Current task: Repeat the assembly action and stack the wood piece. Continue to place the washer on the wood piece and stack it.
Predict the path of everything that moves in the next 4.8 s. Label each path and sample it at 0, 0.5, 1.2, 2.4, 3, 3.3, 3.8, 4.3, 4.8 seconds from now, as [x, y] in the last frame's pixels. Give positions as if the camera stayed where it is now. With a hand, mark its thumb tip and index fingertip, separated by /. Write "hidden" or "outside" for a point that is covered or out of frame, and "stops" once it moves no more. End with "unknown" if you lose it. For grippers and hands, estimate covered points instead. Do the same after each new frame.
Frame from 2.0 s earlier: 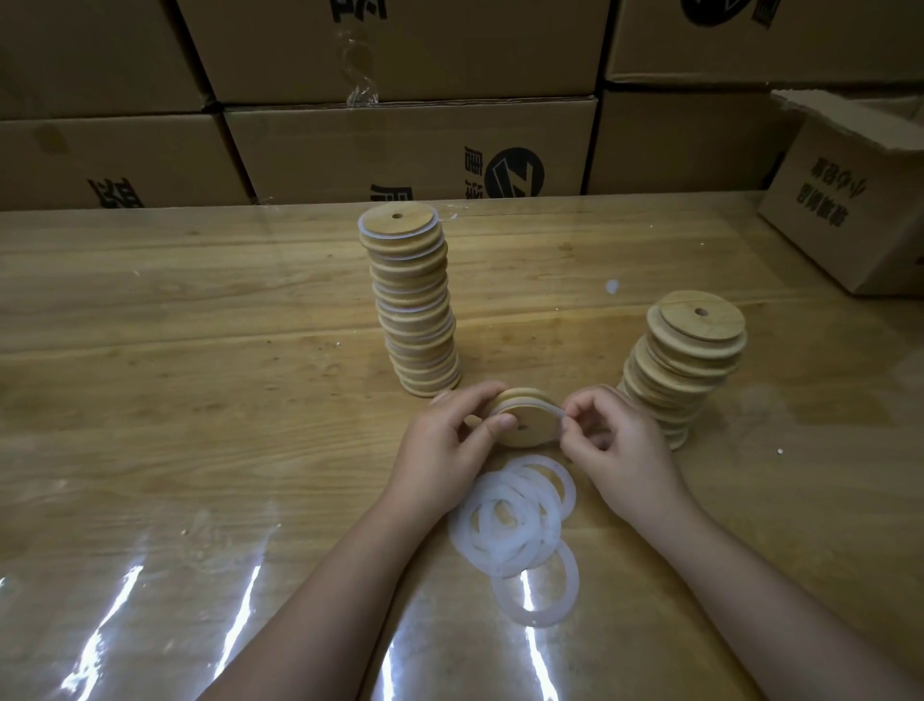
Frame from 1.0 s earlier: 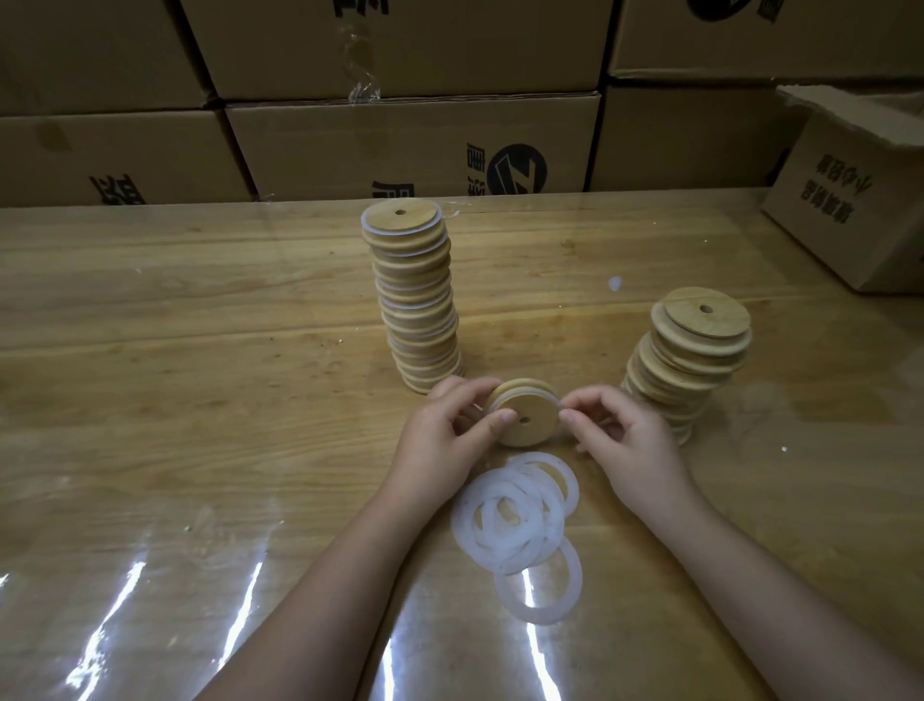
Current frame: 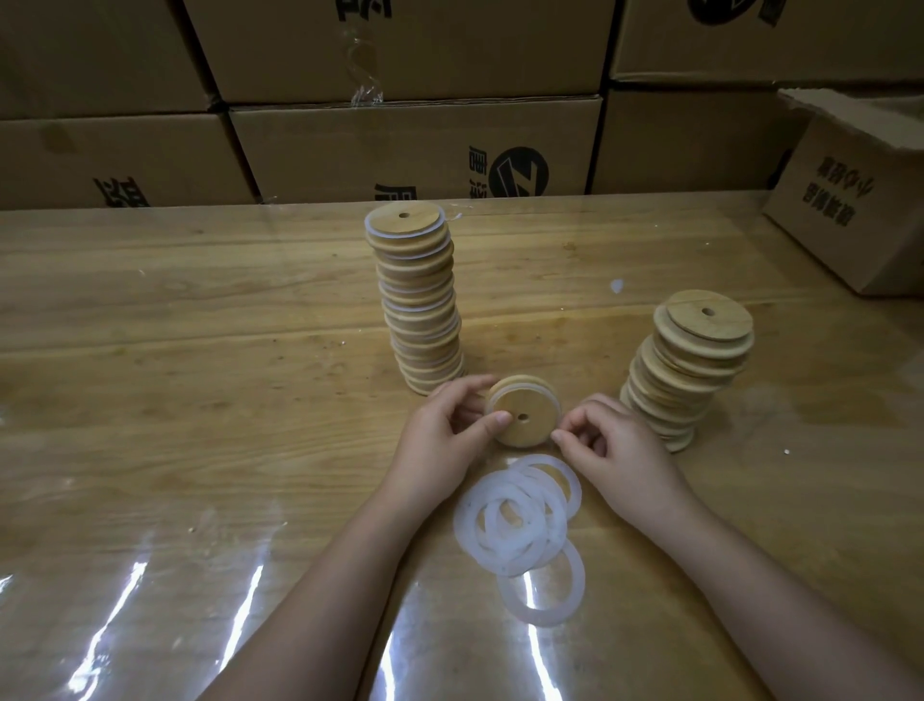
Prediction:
round wooden lid with hole: [523, 412] [518, 399] [514, 404] [500, 370] stops
translucent white ring washer: [523, 413] [518, 402] [514, 407] [500, 373] stops
round wooden lid with hole: [707, 318] [707, 318] [707, 318] [707, 318] [699, 316] [696, 322] [693, 330] [531, 414] [498, 377]
left hand: [505, 415]/[501, 380] [505, 417]/[493, 376] [521, 433]/[516, 436] [524, 437]/[507, 384] [504, 424]/[500, 405] [502, 416]/[501, 408] [503, 414]/[504, 407] [518, 422]/[524, 396] [481, 387]/[478, 369]
right hand: [552, 434]/[561, 441] [552, 433]/[546, 417] [551, 435]/[540, 409] [574, 413]/[552, 403] [652, 376]/[673, 313] [673, 367]/[681, 319] [689, 370]/[677, 327] [562, 414]/[534, 407] [501, 512]/[500, 480]

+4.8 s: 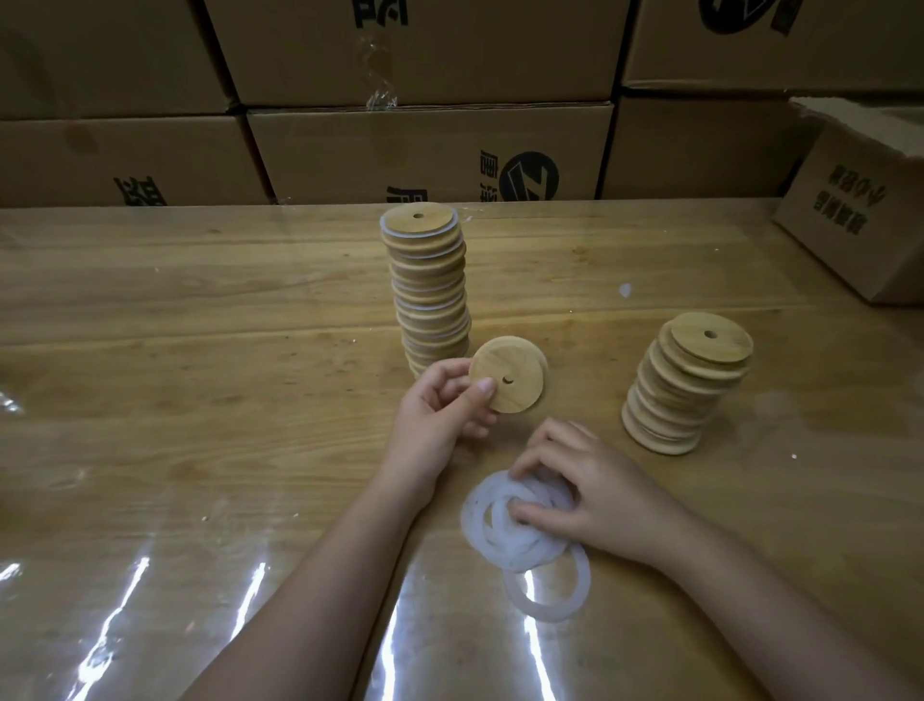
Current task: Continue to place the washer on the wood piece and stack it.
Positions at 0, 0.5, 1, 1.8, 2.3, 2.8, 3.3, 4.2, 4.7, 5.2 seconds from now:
round wooden lid with hole: [507, 376] [519, 388] [535, 408] [544, 416] [544, 420] [541, 418] [539, 414] [530, 417] stops
translucent white ring washer: [528, 506] [526, 480] [537, 438] [546, 423] [545, 426] [541, 423] [541, 419] [531, 423] stops
left hand: [490, 385]/[487, 367] [504, 396]/[495, 378] [523, 412]/[523, 387] [526, 410]/[523, 407] [523, 404]/[523, 402] [512, 400]/[517, 400] [514, 399]/[515, 402] [518, 399]/[517, 399] [520, 401]/[512, 394] [527, 409]/[528, 392]
right hand: [508, 509]/[507, 478] [538, 457]/[540, 453] [559, 421]/[562, 419] [569, 411]/[573, 412] [572, 408]/[573, 411] [570, 410]/[572, 410] [571, 410]/[570, 411] [564, 420]/[563, 418] [560, 433]/[560, 427] [564, 422]/[562, 419]

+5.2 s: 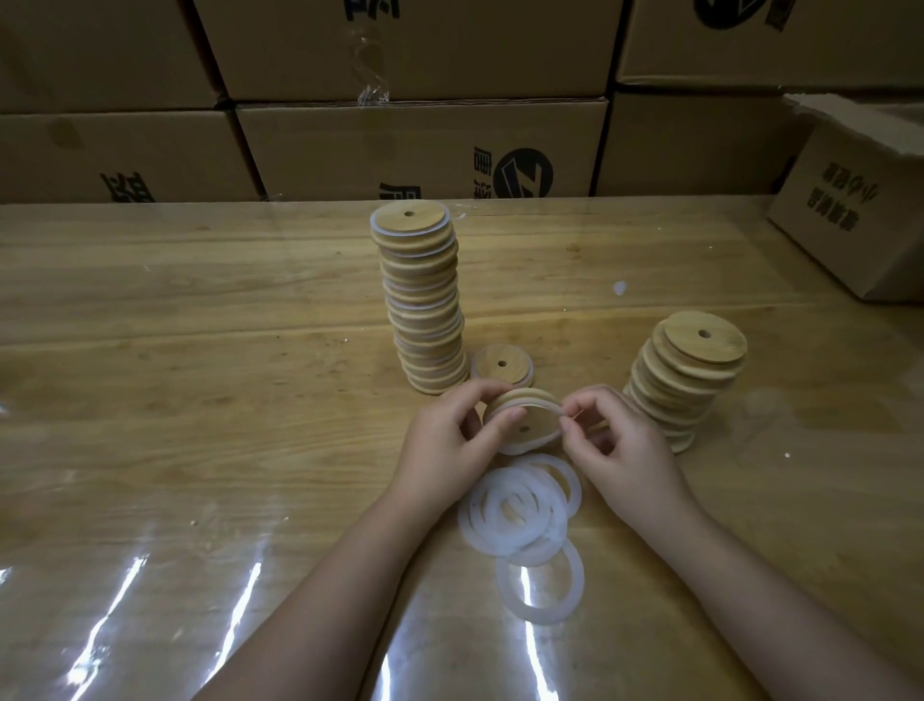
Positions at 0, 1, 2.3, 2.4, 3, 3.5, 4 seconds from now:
right hand: [558, 423]/[555, 419] [554, 441]/[555, 436] [561, 428]/[565, 427] [553, 436]/[557, 429] [557, 433]/[565, 435] [558, 437]/[563, 438] [563, 429]/[565, 426]

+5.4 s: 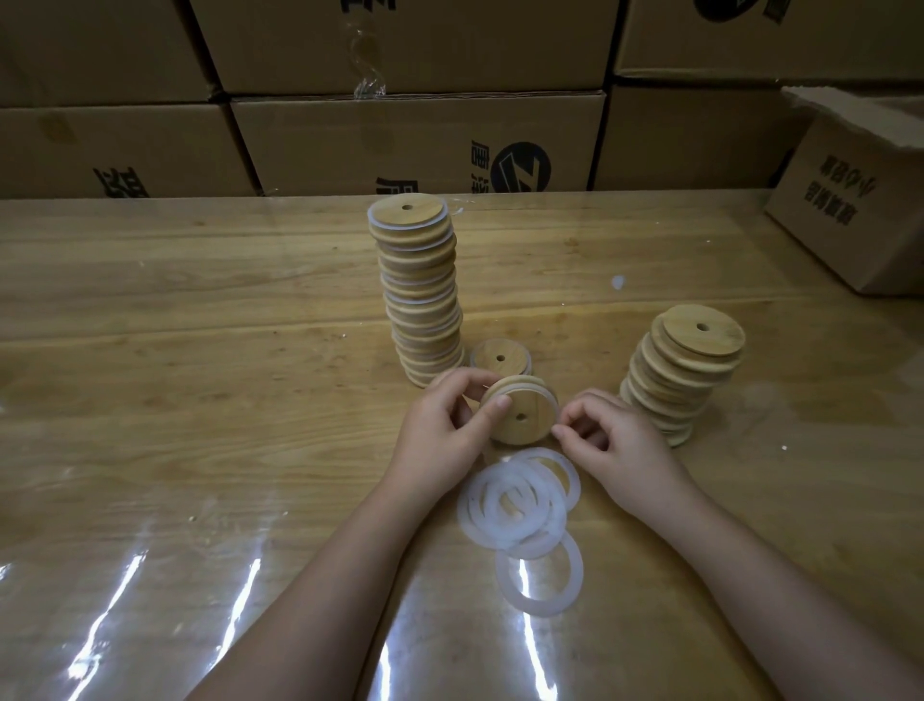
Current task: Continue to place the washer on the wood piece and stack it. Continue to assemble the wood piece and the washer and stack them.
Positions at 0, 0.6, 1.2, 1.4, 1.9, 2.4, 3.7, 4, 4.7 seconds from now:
round wooden lid with hole: [500, 357] [500, 357] [500, 357] [500, 357] [505, 377] [510, 379] [505, 376] [505, 376] hidden
round wooden lid with hole: [520, 411] [498, 379] [504, 368] [505, 359] [505, 351] stops
translucent white ring washer: [521, 412] [498, 381] [504, 371] [505, 362] [505, 354] stops
round wooden lid with hole: [702, 330] [702, 330] [702, 330] [702, 330] [702, 330] [702, 330] [672, 351] [622, 365] [503, 372]
left hand: [505, 398]/[505, 384] [481, 381]/[466, 376] [482, 393]/[478, 359] [486, 397]/[480, 352] [497, 409]/[513, 379] [502, 422]/[515, 394] [497, 402]/[511, 397] [512, 404]/[521, 394] [488, 375]/[491, 367]
right hand: [553, 430]/[559, 435] [555, 424]/[533, 421] [550, 434]/[517, 419] [550, 433]/[518, 409] [548, 438]/[508, 419] [540, 440]/[514, 419] [664, 379]/[646, 340] [635, 381]/[607, 361] [556, 421]/[553, 376]

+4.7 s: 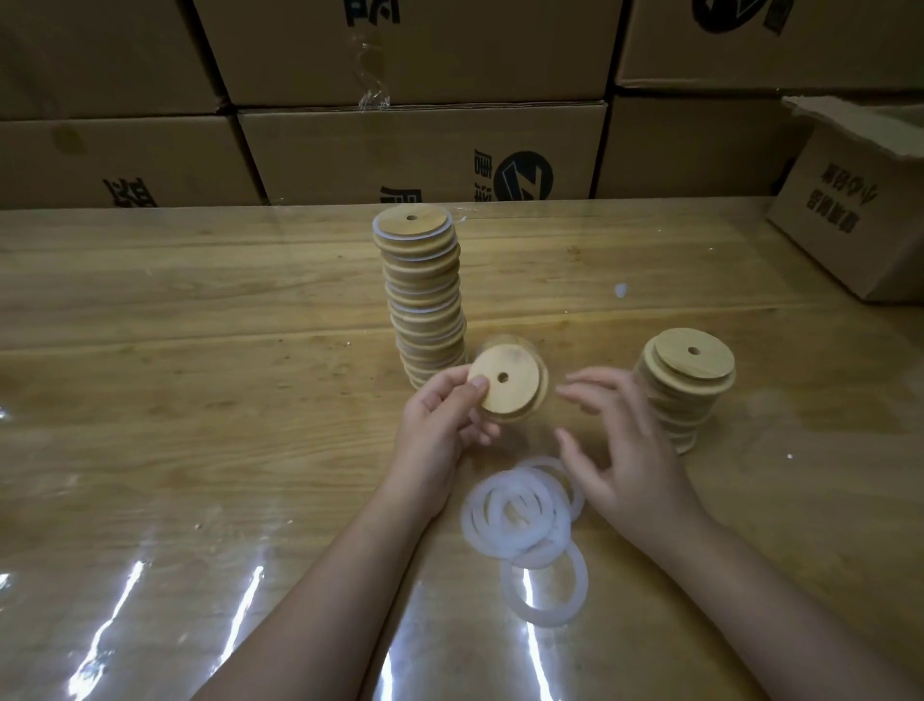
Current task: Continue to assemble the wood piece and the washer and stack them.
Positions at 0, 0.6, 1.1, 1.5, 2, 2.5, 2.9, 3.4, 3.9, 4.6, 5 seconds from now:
round wooden lid with hole: [507, 380] [500, 370] [538, 414] [549, 417] [547, 416] [545, 416] [545, 415] [546, 415] [543, 420] [536, 419] [534, 424]
translucent white ring washer: [517, 506] [526, 469] [550, 423] [550, 427] [548, 424] [547, 424] [545, 421] [546, 424] [545, 429] [538, 429] [536, 437]
left hand: [491, 383]/[494, 375] [483, 379]/[483, 360] [534, 418]/[537, 383] [549, 420]/[536, 409] [526, 404]/[527, 402] [517, 400]/[522, 404] [513, 397]/[519, 403] [515, 401]/[521, 402] [523, 403]/[524, 399] [516, 397]/[518, 399] [539, 410]/[536, 407]
right hand: [559, 430]/[556, 384] [544, 443]/[541, 442] [569, 405]/[573, 409] [570, 410]/[573, 412] [571, 408]/[570, 407] [572, 407]/[570, 408] [572, 406]/[570, 407] [574, 405]/[574, 408] [568, 413]/[567, 412] [563, 413]/[562, 414] [557, 421]/[557, 420]

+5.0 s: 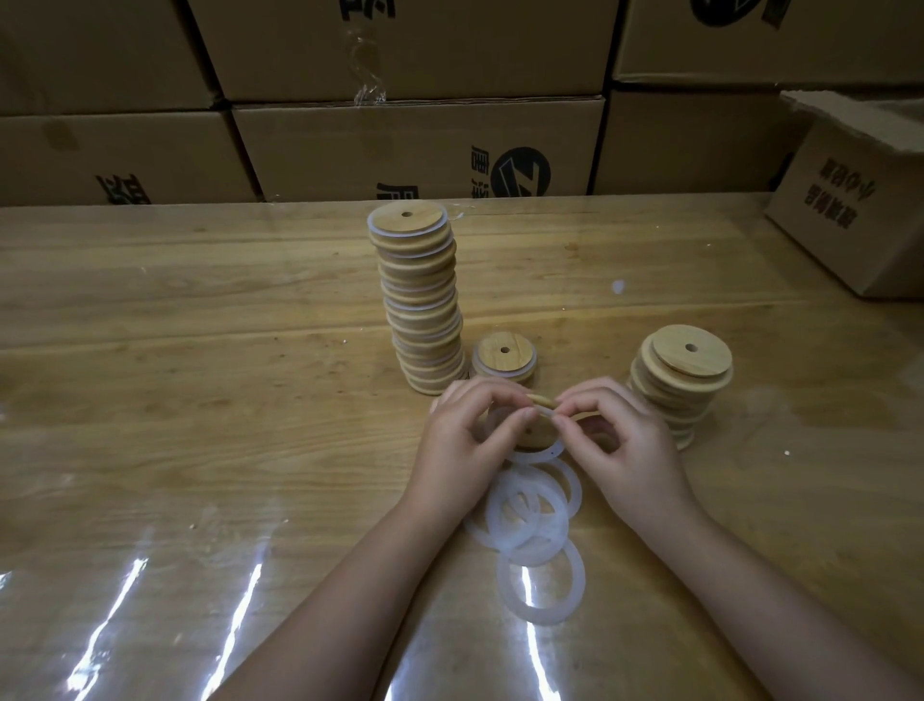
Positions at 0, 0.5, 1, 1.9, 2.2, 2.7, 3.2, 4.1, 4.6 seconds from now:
translucent white ring washer: [533, 435] [526, 428] [517, 418] [523, 421] [523, 421] [523, 418] [532, 428] stops
left hand: [536, 408]/[533, 405] [520, 399]/[520, 397] [506, 390]/[510, 387] [516, 399]/[526, 379] [515, 398]/[524, 377] [511, 398]/[517, 377] [531, 414]/[533, 384] [524, 405]/[531, 383] [521, 404]/[522, 381]

